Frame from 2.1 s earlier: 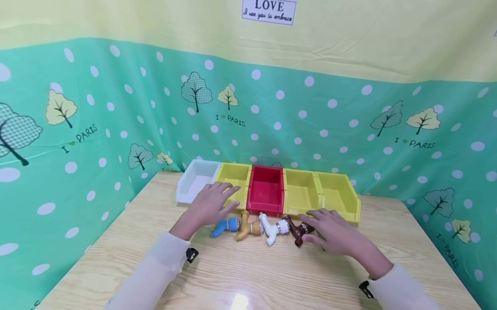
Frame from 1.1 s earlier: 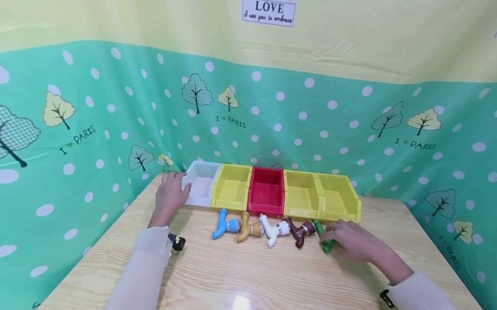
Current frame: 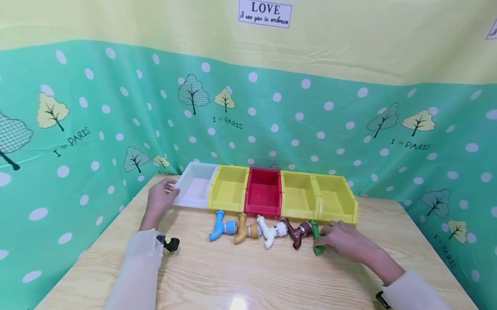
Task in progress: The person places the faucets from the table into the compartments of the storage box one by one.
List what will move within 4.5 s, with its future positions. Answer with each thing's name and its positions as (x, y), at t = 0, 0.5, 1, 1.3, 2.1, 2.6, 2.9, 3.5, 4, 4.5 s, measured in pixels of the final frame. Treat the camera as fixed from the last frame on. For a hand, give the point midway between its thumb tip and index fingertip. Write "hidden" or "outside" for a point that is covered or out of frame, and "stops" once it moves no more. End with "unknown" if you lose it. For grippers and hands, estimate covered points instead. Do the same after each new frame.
green plastic faucet: (318, 237) (324, 230) (330, 212) (329, 204) (328, 197) (327, 202) stops
right hand: (319, 250) (325, 243) (331, 225) (330, 216) (328, 206) (328, 208) (329, 210) (333, 212) (318, 225) (301, 238)

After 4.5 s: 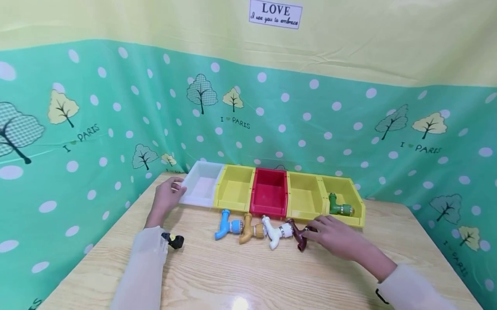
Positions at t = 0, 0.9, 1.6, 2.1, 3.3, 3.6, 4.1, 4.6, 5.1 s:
dark brown plastic faucet: (300, 235) (300, 235) (304, 232) (303, 216) (299, 196) (299, 197) (299, 199) stops
right hand: (307, 239) (300, 246) (305, 248) (304, 231) (297, 205) (297, 207) (297, 207) (298, 210) (287, 226)

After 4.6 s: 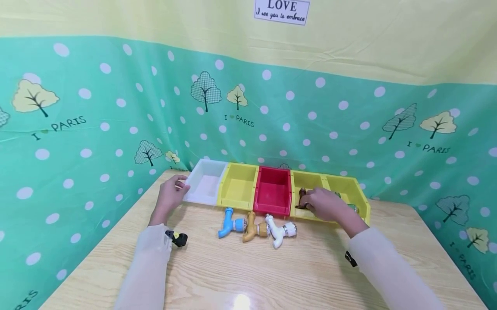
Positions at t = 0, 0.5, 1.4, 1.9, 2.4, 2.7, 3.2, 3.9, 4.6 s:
white plastic faucet: (280, 232) (280, 232) (274, 231) (274, 231) (276, 232) (278, 221) (274, 201) (267, 188) (267, 189)
right hand: (301, 209) (290, 225) (275, 244) (272, 246) (274, 249) (277, 238) (271, 217) (262, 202) (262, 200)

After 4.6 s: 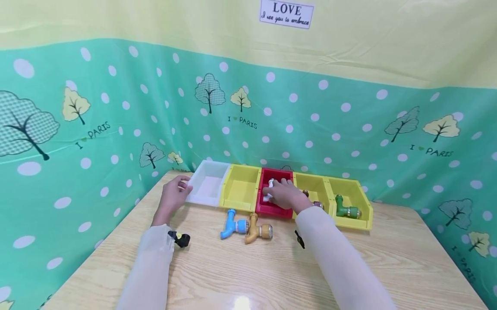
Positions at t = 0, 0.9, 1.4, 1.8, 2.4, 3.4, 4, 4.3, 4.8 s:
right hand: (264, 201) (265, 202) (263, 200) (269, 200) (291, 199) (344, 193) (376, 205) (375, 213) (372, 214)

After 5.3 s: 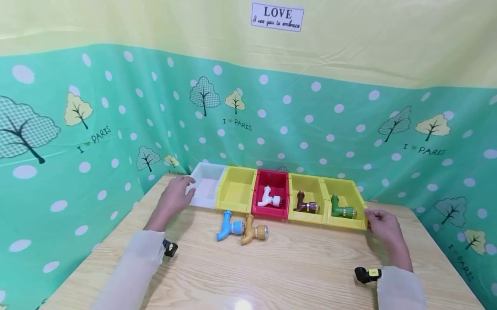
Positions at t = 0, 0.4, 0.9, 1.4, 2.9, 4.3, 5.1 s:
blue plastic faucet: (228, 227) (228, 227) (231, 228) (235, 228) (235, 206) (243, 189) (244, 193)
left hand: (190, 186) (213, 206) (225, 238) (228, 241) (228, 218) (237, 200) (235, 201)

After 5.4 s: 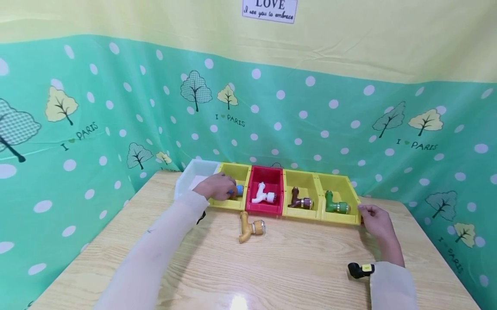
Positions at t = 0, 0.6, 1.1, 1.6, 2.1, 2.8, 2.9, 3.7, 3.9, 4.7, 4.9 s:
tan plastic faucet: (249, 227) (249, 227) (249, 227) (255, 228) (256, 227) (254, 228) (253, 227) (229, 206) (219, 197) (197, 182) (196, 183)
left hand: (230, 198) (232, 198) (240, 226) (245, 242) (249, 243) (246, 245) (244, 243) (218, 220) (208, 211) (187, 193) (186, 194)

